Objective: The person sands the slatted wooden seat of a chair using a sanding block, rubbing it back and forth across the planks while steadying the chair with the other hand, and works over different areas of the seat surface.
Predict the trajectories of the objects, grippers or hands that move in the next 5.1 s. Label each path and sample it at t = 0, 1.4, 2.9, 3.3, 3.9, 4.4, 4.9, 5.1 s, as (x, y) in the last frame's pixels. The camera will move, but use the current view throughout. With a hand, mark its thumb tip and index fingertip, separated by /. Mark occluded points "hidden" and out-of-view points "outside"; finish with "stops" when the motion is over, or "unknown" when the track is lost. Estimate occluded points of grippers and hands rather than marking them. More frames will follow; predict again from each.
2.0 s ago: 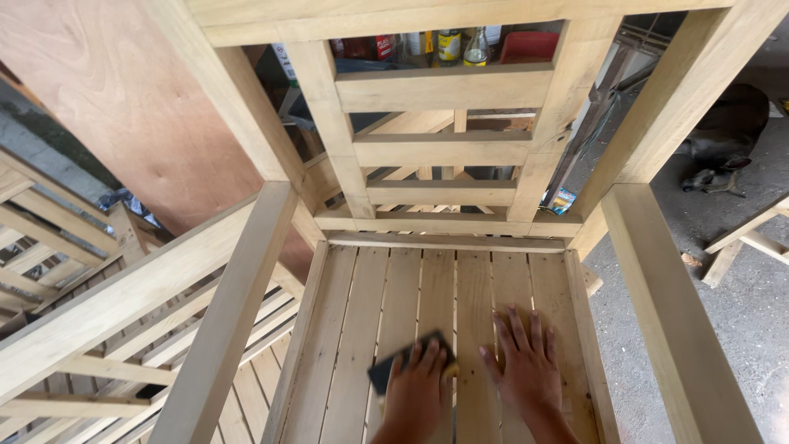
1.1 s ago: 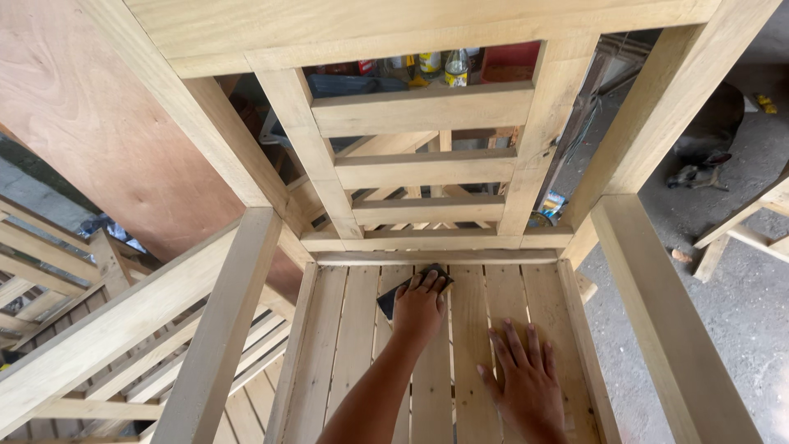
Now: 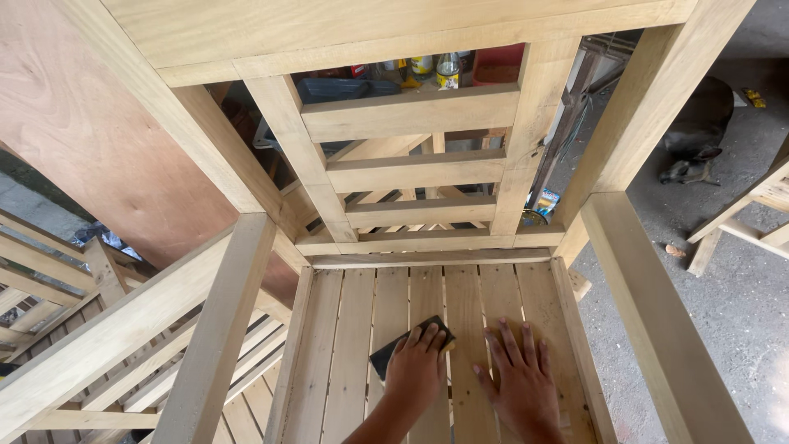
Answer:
black sanding block: (412, 349) (407, 302) (409, 313) (416, 338) (439, 336) (438, 305) (444, 311) (448, 319)
left hand: (444, 334)/(443, 314) (434, 297)/(437, 282) (437, 315)/(437, 300) (442, 339)/(446, 317) (470, 347)/(475, 335) (463, 317)/(467, 297) (471, 320)/(472, 307) (474, 331)/(471, 309)
right hand: (479, 365)/(490, 325) (478, 366)/(490, 326) (478, 366)/(491, 327) (478, 365)/(490, 325) (503, 355)/(512, 324) (507, 362)/(513, 332) stops

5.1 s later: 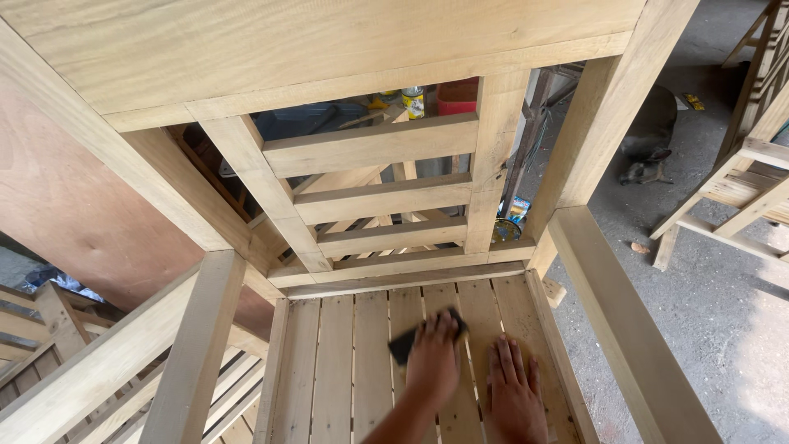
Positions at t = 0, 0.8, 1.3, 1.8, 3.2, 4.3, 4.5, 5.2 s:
black sanding block: (428, 337) (433, 326) (434, 327) (431, 329) (418, 367) (416, 356) (419, 334) (432, 398)
left hand: (454, 347)/(451, 325) (462, 345)/(459, 324) (463, 336)/(459, 317) (461, 330)/(456, 308) (448, 361)/(447, 338) (443, 356)/(439, 337) (444, 335)/(436, 316) (469, 408)/(470, 378)

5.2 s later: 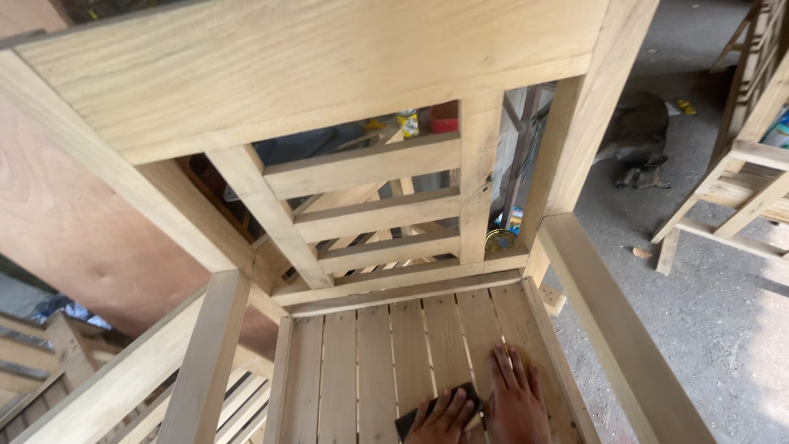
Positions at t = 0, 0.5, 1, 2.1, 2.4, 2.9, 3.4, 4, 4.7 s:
black sanding block: (438, 412) (434, 404) (427, 353) (446, 438) outside (422, 400) outside outside outside
left hand: (475, 421)/(475, 391) (471, 399)/(470, 373) (457, 360)/(459, 337) outside/(476, 426) outside (455, 412)/(460, 387) outside outside outside
right hand: (494, 393)/(494, 351) (496, 387)/(492, 348) (504, 407)/(504, 372) outside (579, 438)/(570, 430) outside/(537, 430) outside/(539, 430) outside outside

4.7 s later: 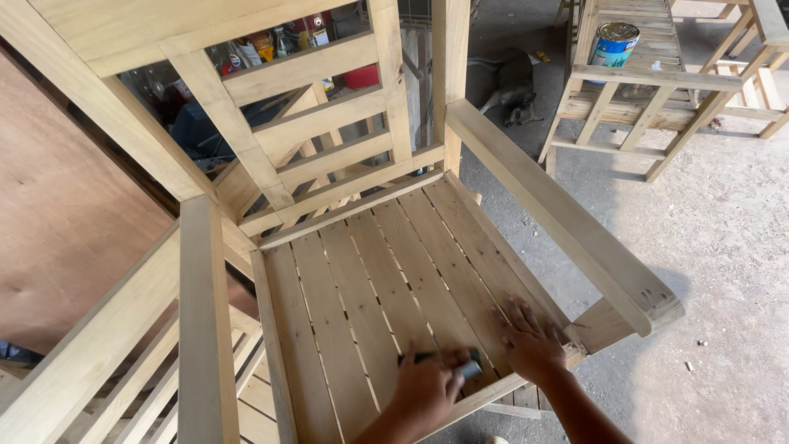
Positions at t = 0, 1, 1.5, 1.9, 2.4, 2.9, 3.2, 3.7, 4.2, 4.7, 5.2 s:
black sanding block: (439, 365) (454, 377) (451, 377) (433, 386) (438, 382) (436, 386) (442, 357) (445, 354) (429, 332) (401, 309) (343, 326)
left hand: (460, 371)/(467, 370) (481, 387)/(484, 381) (475, 390)/(479, 383) (466, 395)/(473, 374) (463, 388)/(470, 369) (456, 386)/(458, 374) (474, 368)/(471, 371) (472, 344)/(468, 340) (456, 326)/(454, 308) (425, 296)/(417, 286) (366, 293)/(357, 280)
right hand: (503, 336)/(491, 306) (491, 330)/(484, 300) (494, 330)/(483, 300) (499, 329)/(482, 301) (498, 328)/(480, 300) (499, 332)/(479, 302) (498, 331)/(478, 300) (497, 331)/(478, 301) (488, 339)/(470, 303) (452, 309)/(468, 311) (448, 295)/(449, 259)

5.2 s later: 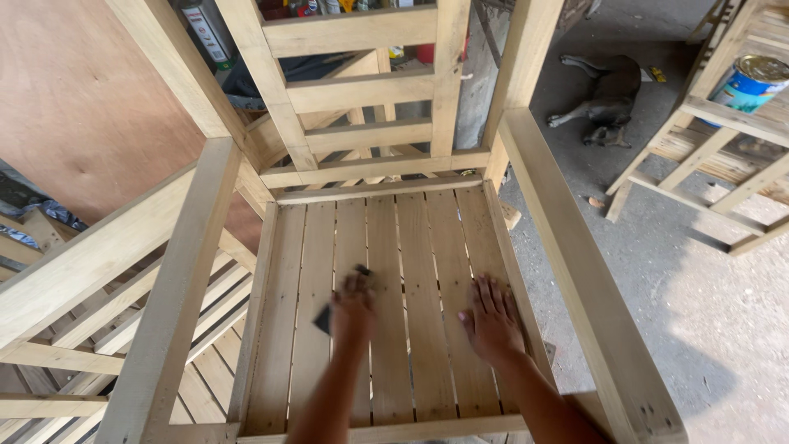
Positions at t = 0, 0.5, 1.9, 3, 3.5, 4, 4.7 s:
black sanding block: (344, 301) (406, 306) (434, 345) (439, 300) (443, 293) (451, 301) (429, 236)
left hand: (376, 277)/(371, 261) (430, 305)/(434, 291) (463, 348)/(465, 324) (462, 322)/(477, 307) (464, 313)/(480, 296) (480, 316)/(493, 298) (457, 256)/(464, 251)
right hand: (457, 306)/(471, 270) (473, 303)/(479, 278) (486, 321)/(485, 286) (493, 312)/(496, 294) (495, 313)/(497, 294) (497, 324)/(501, 298) (493, 325)/(497, 300)

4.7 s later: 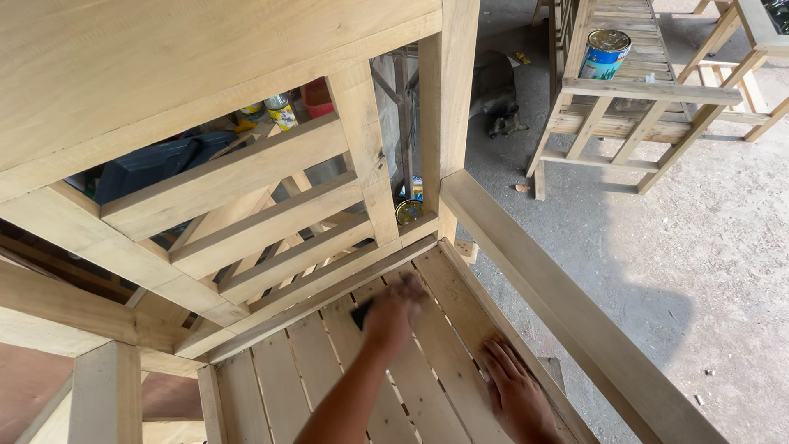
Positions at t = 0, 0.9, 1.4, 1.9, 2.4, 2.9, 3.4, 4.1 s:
black sanding block: (386, 305) (362, 358) (362, 344) (440, 336) (441, 339) (446, 328) (442, 318) (436, 307)
left hand: (423, 316)/(427, 305) (390, 354)/(389, 333) (386, 340)/(382, 318) (460, 343)/(470, 329) (468, 352)/(477, 321) (472, 339)/(484, 317) (473, 329)/(478, 308) (468, 315)/(471, 303)
right hand: (487, 375)/(480, 346) (399, 295)/(418, 258) (393, 308)/(409, 261) (458, 357)/(475, 321) (474, 359)/(490, 330) (477, 366)/(491, 332) (468, 379)/(487, 345) (497, 396)/(513, 367)

